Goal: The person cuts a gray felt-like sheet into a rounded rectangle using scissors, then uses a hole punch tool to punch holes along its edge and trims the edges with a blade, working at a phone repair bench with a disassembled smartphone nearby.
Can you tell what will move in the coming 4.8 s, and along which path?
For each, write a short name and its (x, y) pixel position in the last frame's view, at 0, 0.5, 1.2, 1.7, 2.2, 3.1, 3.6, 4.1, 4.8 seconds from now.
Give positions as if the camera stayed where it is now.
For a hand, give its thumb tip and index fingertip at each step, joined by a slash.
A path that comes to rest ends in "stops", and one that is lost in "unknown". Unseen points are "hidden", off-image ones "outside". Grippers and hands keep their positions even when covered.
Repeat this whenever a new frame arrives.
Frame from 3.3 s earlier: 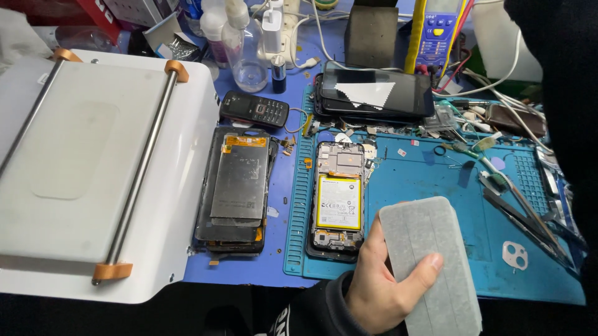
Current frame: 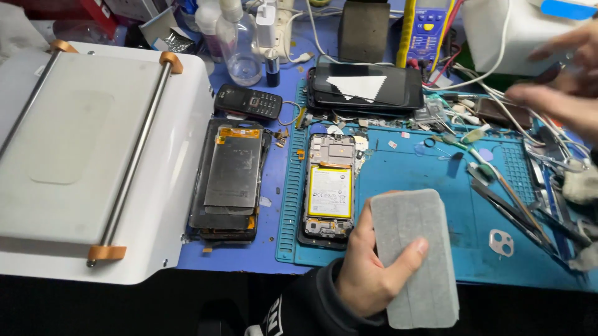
gray tape-covered rounded rectangular sheet: (415, 259) (438, 255) (443, 266) (437, 275) (437, 277) (437, 280) (435, 285) stops
thin craft knife: hidden (528, 229) (509, 206) (478, 220) (473, 218) (469, 230) (468, 236) (467, 240) (464, 246)
left hand: (424, 246)/(413, 203) (437, 227)/(427, 195) (445, 224)/(428, 192) (441, 234)/(430, 208) (437, 228)/(430, 211) (440, 234)/(436, 216) (437, 229)/(433, 229) (436, 229)/(432, 229) (442, 233)/(436, 233)
right hand: (536, 93)/(542, 59) (517, 237)/(512, 216) (508, 221)/(504, 191) (475, 225)/(473, 203) (482, 213)/(482, 204) (482, 220)/(477, 221) (476, 226)/(470, 226) (478, 231)/(472, 232) (475, 238)/(468, 233)

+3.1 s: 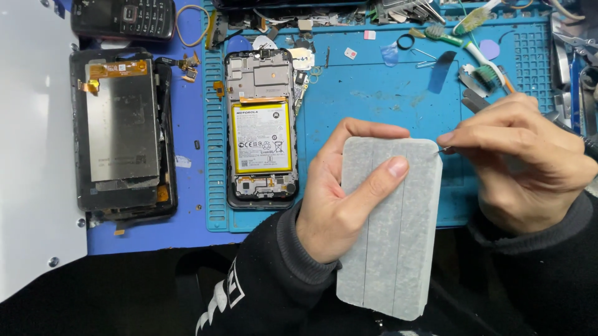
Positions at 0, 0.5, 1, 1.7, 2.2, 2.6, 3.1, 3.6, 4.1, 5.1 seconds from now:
gray tape-covered rounded rectangular sheet: (388, 226) (386, 231) (384, 235) (385, 232) (386, 234) (382, 237) (374, 241) (376, 236) (371, 236) (388, 154)
thin craft knife: (447, 149) (445, 157) (443, 161) (437, 169) (445, 176) (464, 164) (429, 182) (435, 185) (456, 192) (500, 93)
left hand: (398, 166)/(399, 137) (395, 158)/(394, 155) (393, 159)/(392, 156) (401, 163)/(397, 160) (399, 164)/(397, 154) (391, 159)/(389, 155) (384, 161)/(384, 158) (382, 158)/(382, 155) (373, 158)/(377, 156) (396, 139)/(403, 102)
right hand: (467, 134)/(458, 137) (458, 142)/(448, 145) (460, 148)/(451, 151) (455, 156)/(444, 154) (464, 168)/(448, 162) (488, 132)/(489, 139) (441, 163)/(430, 167) (447, 158)/(444, 162) (454, 183)/(443, 187) (536, 70)/(455, 58)

